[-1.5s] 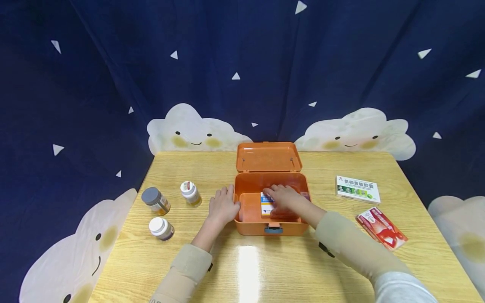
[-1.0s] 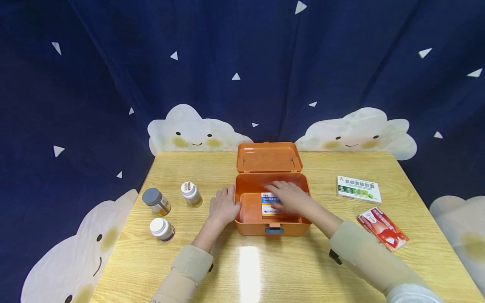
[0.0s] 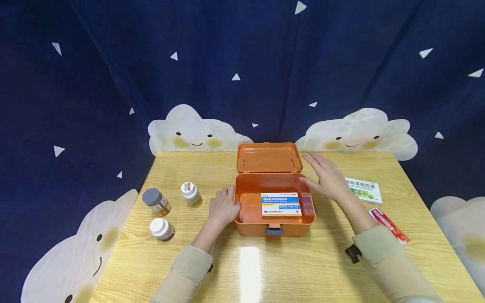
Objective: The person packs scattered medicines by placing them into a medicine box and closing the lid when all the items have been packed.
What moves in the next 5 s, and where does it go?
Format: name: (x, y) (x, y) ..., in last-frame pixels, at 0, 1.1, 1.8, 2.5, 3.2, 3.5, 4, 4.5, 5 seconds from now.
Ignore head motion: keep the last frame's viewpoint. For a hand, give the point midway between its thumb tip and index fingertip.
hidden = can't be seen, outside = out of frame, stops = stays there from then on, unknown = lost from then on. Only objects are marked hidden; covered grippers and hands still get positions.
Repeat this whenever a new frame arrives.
white and green medicine carton: (359, 189) (359, 189) (358, 189) (359, 188) (359, 189) (358, 189) (356, 189) (350, 189) (345, 186)
right hand: (304, 167) (338, 176) (343, 185) (347, 187) (347, 188) (347, 188) (344, 188) (339, 184) (336, 179)

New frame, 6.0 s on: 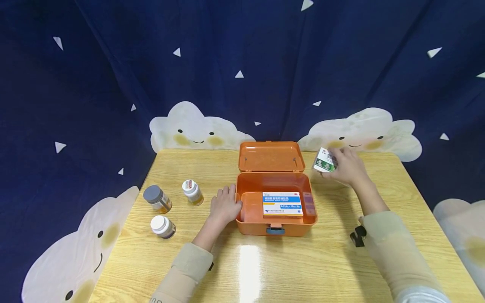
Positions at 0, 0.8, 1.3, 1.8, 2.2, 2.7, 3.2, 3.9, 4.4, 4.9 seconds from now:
white and green medicine carton: (336, 166) (319, 163) (306, 166) (296, 170) (290, 174) (287, 180) (285, 185) (284, 194) (284, 198) (284, 199)
right hand: (328, 162) (310, 162) (298, 166) (287, 171) (280, 175) (277, 180) (275, 185) (274, 195) (273, 199) (272, 200)

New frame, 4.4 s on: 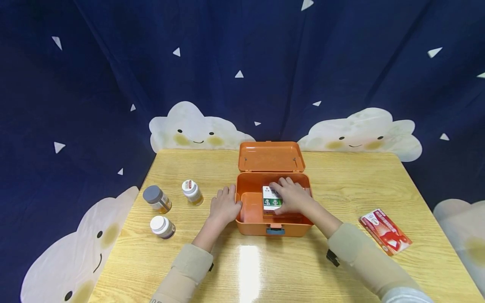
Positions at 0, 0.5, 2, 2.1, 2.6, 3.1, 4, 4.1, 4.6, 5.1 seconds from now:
right hand: (273, 200) (272, 200) (272, 202) (272, 202) (271, 201) (277, 191) (320, 182) (325, 182) (353, 191) (369, 203)

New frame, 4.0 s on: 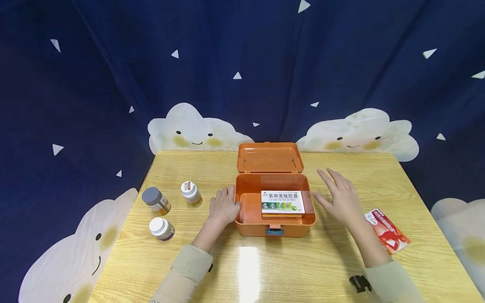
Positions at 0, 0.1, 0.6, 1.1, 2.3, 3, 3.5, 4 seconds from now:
right hand: (318, 182) (323, 182) (351, 191) (368, 203) (376, 220) (378, 221) (377, 221) (377, 215)

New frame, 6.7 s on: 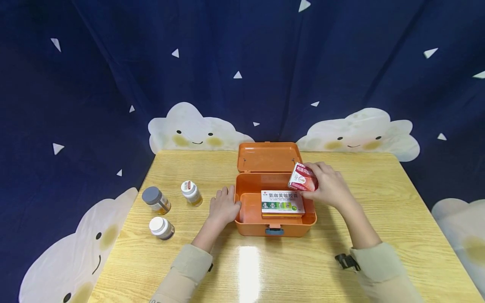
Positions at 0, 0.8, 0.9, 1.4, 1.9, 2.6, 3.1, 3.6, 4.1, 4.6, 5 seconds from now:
red medicine carton: (312, 181) (291, 185) (289, 186) (286, 191) (284, 196) stops
right hand: (305, 179) (282, 186) (280, 186) (277, 192) (276, 196) (277, 197) (277, 199) (277, 199) (278, 189) (300, 178) (308, 186)

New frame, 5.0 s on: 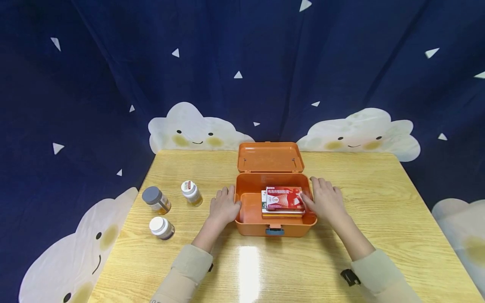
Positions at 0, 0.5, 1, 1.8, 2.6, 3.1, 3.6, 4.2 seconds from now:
left hand: (239, 194) (239, 194) (239, 194) (231, 180) (201, 179) (194, 182) stops

